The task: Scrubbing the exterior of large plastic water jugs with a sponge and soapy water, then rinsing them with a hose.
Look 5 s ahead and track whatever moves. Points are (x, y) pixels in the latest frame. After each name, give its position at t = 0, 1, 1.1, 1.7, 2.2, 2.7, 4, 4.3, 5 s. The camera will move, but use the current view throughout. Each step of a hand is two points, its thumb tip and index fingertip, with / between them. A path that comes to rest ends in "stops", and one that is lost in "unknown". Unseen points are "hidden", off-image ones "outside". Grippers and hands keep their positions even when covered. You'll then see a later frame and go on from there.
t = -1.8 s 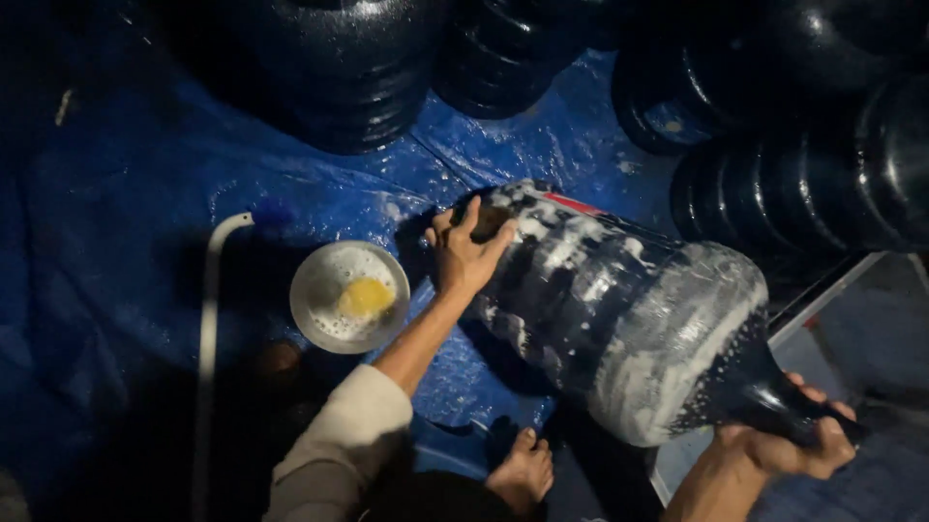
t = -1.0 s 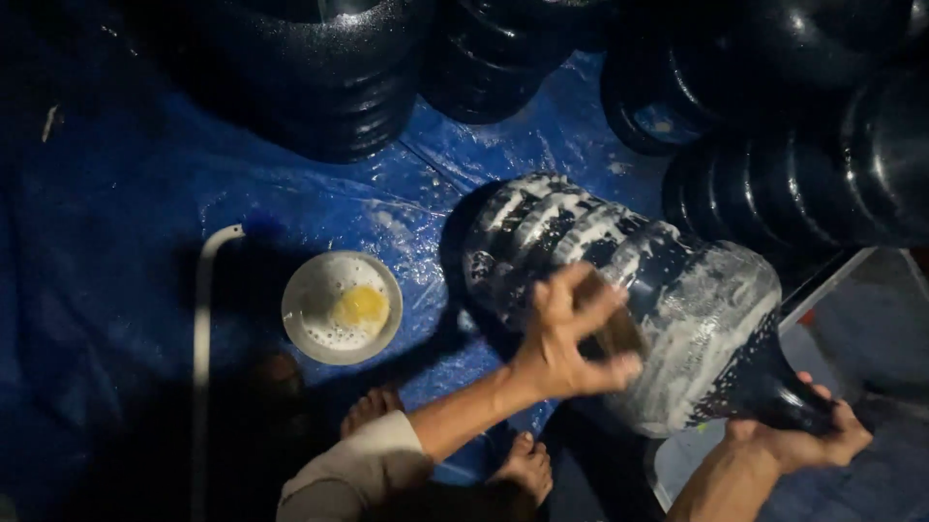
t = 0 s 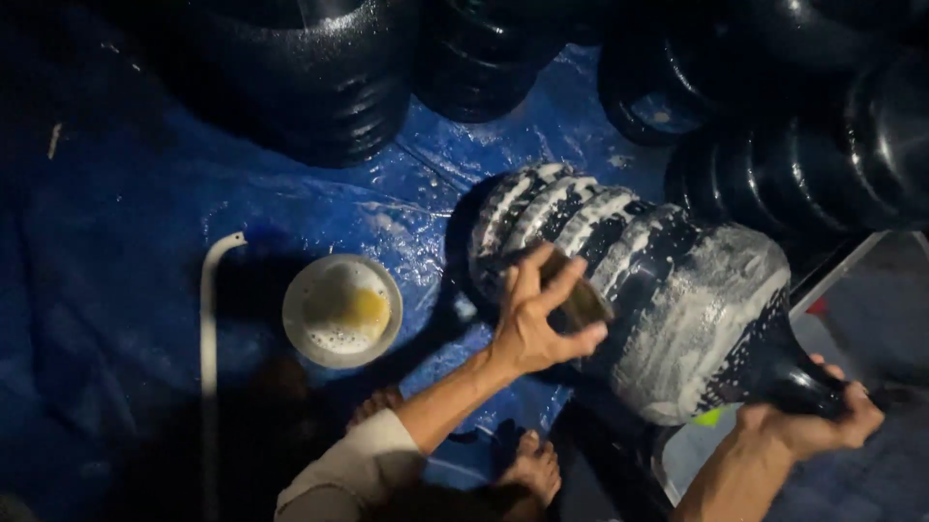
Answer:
large soapy water jug with red Vit label: (644, 297) (622, 308) (629, 308) (620, 319) (622, 330) (622, 317) (614, 335) (608, 344) (621, 308)
small hand scrub brush: (573, 291) (462, 231) (418, 255) (454, 278) (490, 257) (577, 287) (571, 257) (517, 251) (579, 333)
left hand: (584, 306)/(555, 249) (483, 248)/(454, 216) (426, 270)/(420, 259) (441, 312)/(460, 236) (509, 274)/(508, 234) (565, 297)/(579, 258) (561, 281)/(561, 265) (522, 264)/(527, 242) (606, 364)/(602, 301)
right hand: (866, 396)/(846, 386) (847, 396)/(854, 380) (863, 397)/(860, 387) (844, 388)/(865, 366) (841, 400)/(855, 376) (841, 382)/(853, 365) (834, 423)/(847, 379) (839, 412)/(851, 369) (852, 378)/(854, 359)

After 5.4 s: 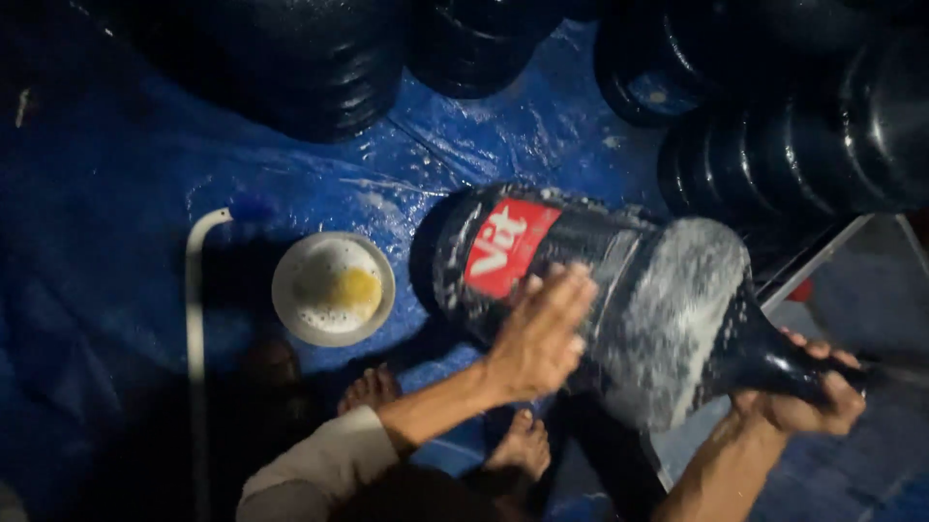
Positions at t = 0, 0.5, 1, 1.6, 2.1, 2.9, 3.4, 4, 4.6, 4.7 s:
large soapy water jug with red Vit label: (613, 304) (624, 302) (624, 280) (620, 282) (614, 280) (617, 262) (622, 281) (632, 286) (625, 289) (617, 304)
small hand scrub brush: (566, 297) (463, 245) (435, 271) (338, 263) (552, 225) (533, 237) (525, 192) (487, 208) (482, 219) (488, 221)
left hand: (572, 323)/(577, 269) (485, 260)/(475, 216) (438, 282)/(431, 230) (358, 286)/(329, 251) (559, 242)/(553, 194) (563, 255)/(548, 200) (541, 198)/(539, 161) (505, 220)/(504, 184) (484, 220)/(484, 188) (497, 208)/(498, 184)
right hand: (841, 373)/(845, 355) (864, 363)/(864, 337) (869, 338)/(865, 328) (852, 330)/(865, 324) (788, 309)/(817, 285) (852, 293)/(871, 280) (867, 313)/(882, 294) (886, 328)/(889, 310) (892, 323)/(879, 314) (878, 309)/(869, 310)

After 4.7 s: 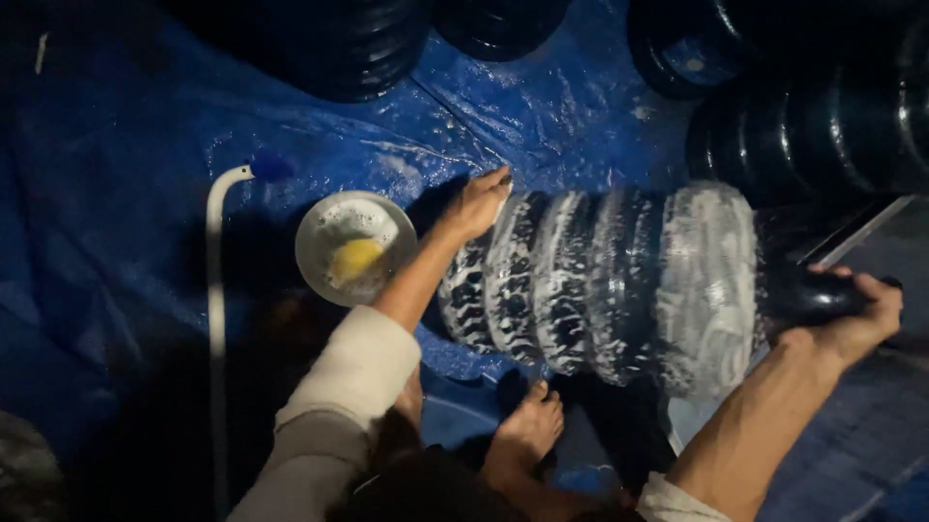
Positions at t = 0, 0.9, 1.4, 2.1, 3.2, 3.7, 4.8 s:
large soapy water jug with red Vit label: (624, 283) (628, 251) (609, 264) (619, 228) (652, 232) (658, 236) (642, 268)
small hand scrub brush: (498, 200) (524, 255) (557, 193) (602, 247) (661, 152) (618, 143) (559, 166)
left hand: (507, 186)/(508, 165) (556, 267)/(541, 217) (578, 204)/(569, 161) (618, 272)/(612, 210) (664, 179)/(660, 126) (622, 159)/(618, 114) (570, 180)/(569, 156)
right hand: (883, 279)/(873, 281) (867, 259)/(854, 253) (828, 277)/(844, 272) (835, 278)/(850, 275) (909, 251)/(916, 252) (906, 270)/(910, 275) (891, 296)/(896, 288)

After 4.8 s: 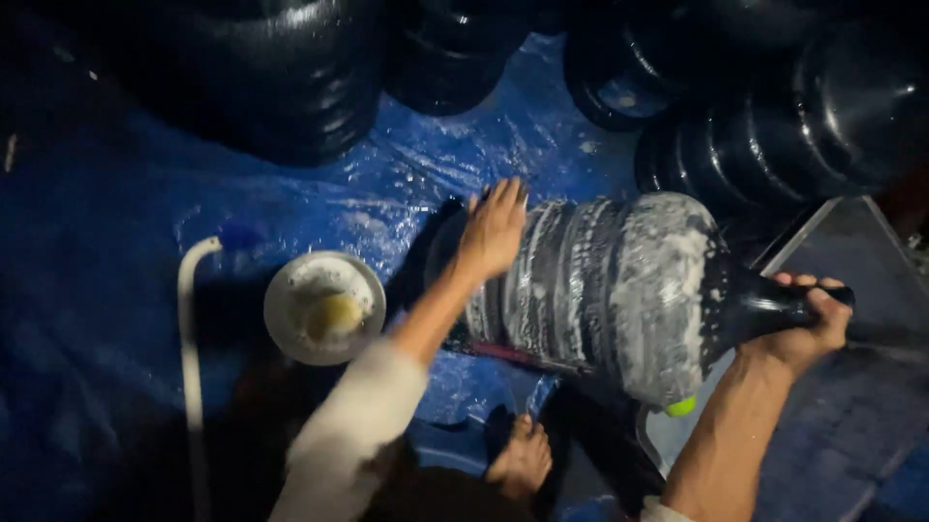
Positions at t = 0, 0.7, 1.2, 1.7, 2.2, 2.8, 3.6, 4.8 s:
large soapy water jug with red Vit label: (602, 293) (609, 279) (608, 264) (588, 304) (591, 280) (589, 256) (598, 271) (595, 279)
small hand scrub brush: (511, 206) (461, 236) (455, 286) (471, 257) (522, 233) (442, 248) (506, 255) (569, 218)
left hand: (522, 217)/(520, 195) (481, 239)/(469, 209) (459, 283)/(439, 248) (493, 264)/(482, 218) (518, 241)/(508, 203) (468, 266)/(440, 234) (503, 255)/(494, 209) (565, 251)/(566, 195)
right hand: (825, 296)/(828, 288) (838, 279)/(832, 277) (823, 303)/(829, 294) (794, 329)/(801, 321) (809, 302)/(812, 297) (809, 281)/(809, 281) (793, 306)/(815, 295) (803, 277)/(802, 277)

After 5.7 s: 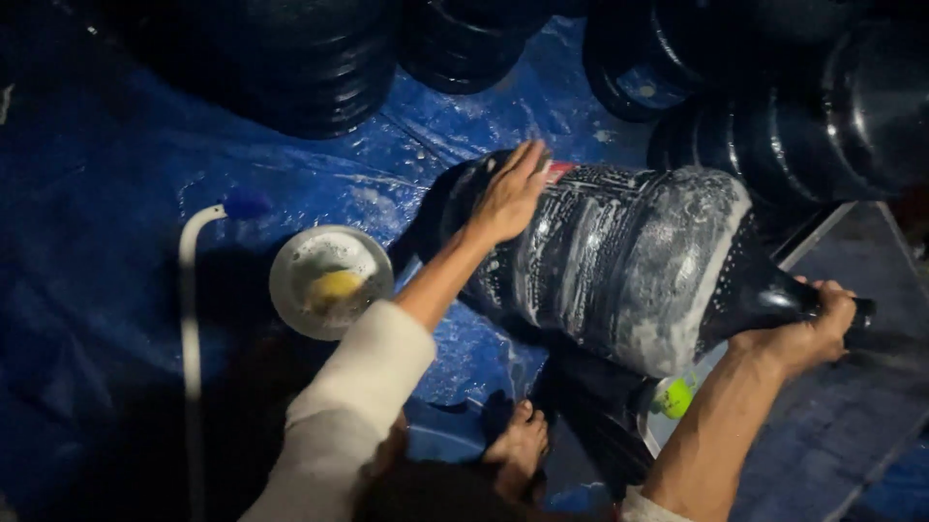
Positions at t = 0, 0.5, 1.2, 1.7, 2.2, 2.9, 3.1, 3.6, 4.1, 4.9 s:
large soapy water jug with red Vit label: (617, 261) (632, 263) (611, 271) (601, 271) (619, 245) (607, 242) (611, 221) (591, 262) (592, 258) (601, 275)
small hand scrub brush: (533, 170) (481, 197) (465, 223) (474, 302) (506, 277) (520, 297) (500, 263) (525, 293) (598, 157) (504, 307)
left hand: (538, 178)/(533, 145) (495, 218)/(488, 179) (467, 227)/(466, 195) (490, 319)/(481, 276) (523, 289)/(515, 246) (526, 305)/(513, 255) (504, 262)/(493, 215) (545, 317)/(529, 265) (598, 189)/(592, 135) (513, 317)/(513, 262)
right hand: (841, 293)/(834, 289) (842, 300)/(833, 301) (826, 278)/(838, 263) (815, 266)/(806, 263) (832, 261)/(823, 259) (783, 262)/(791, 261) (795, 274)/(810, 242) (833, 267)/(808, 269) (798, 274)/(813, 274) (816, 289)/(814, 288)

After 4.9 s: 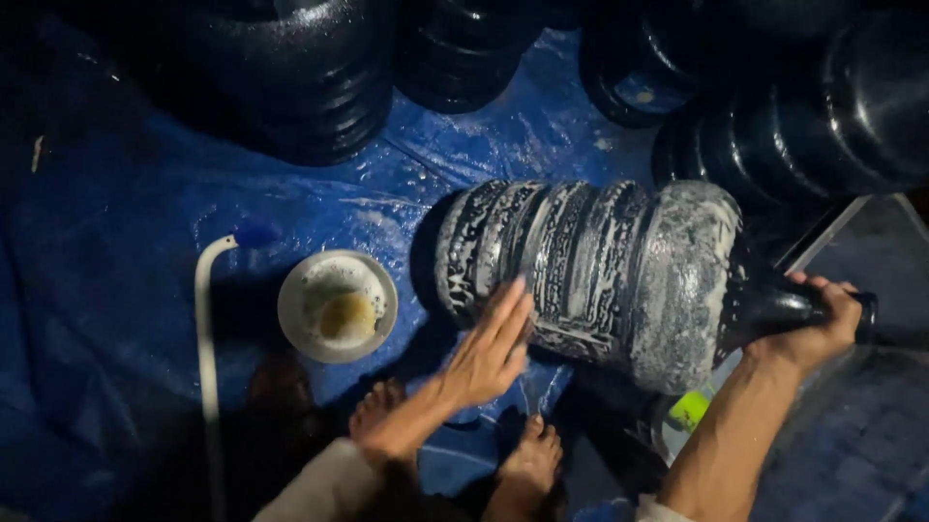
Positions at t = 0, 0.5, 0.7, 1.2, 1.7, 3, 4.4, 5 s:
large soapy water jug with red Vit label: (613, 278) (621, 275) (616, 274) (620, 284) (624, 265) (614, 264) (634, 166) (636, 200)
small hand scrub brush: (511, 316) (486, 228) (457, 281) (462, 294) (469, 305) (581, 234) (588, 245) (538, 184)
left hand: (520, 325)/(517, 270) (502, 248)/(488, 192) (474, 304)/(464, 258) (472, 298)/(465, 253) (482, 313)/(460, 268) (552, 243)/(570, 206) (576, 266)/(588, 245) (539, 211)/(550, 187)
right hand: (842, 287)/(840, 287) (856, 284)/(859, 276) (845, 292)/(851, 281) (852, 290)/(856, 281) (851, 277)/(845, 274) (830, 305)/(821, 297) (821, 83)/(881, 72) (783, 104)/(841, 81)

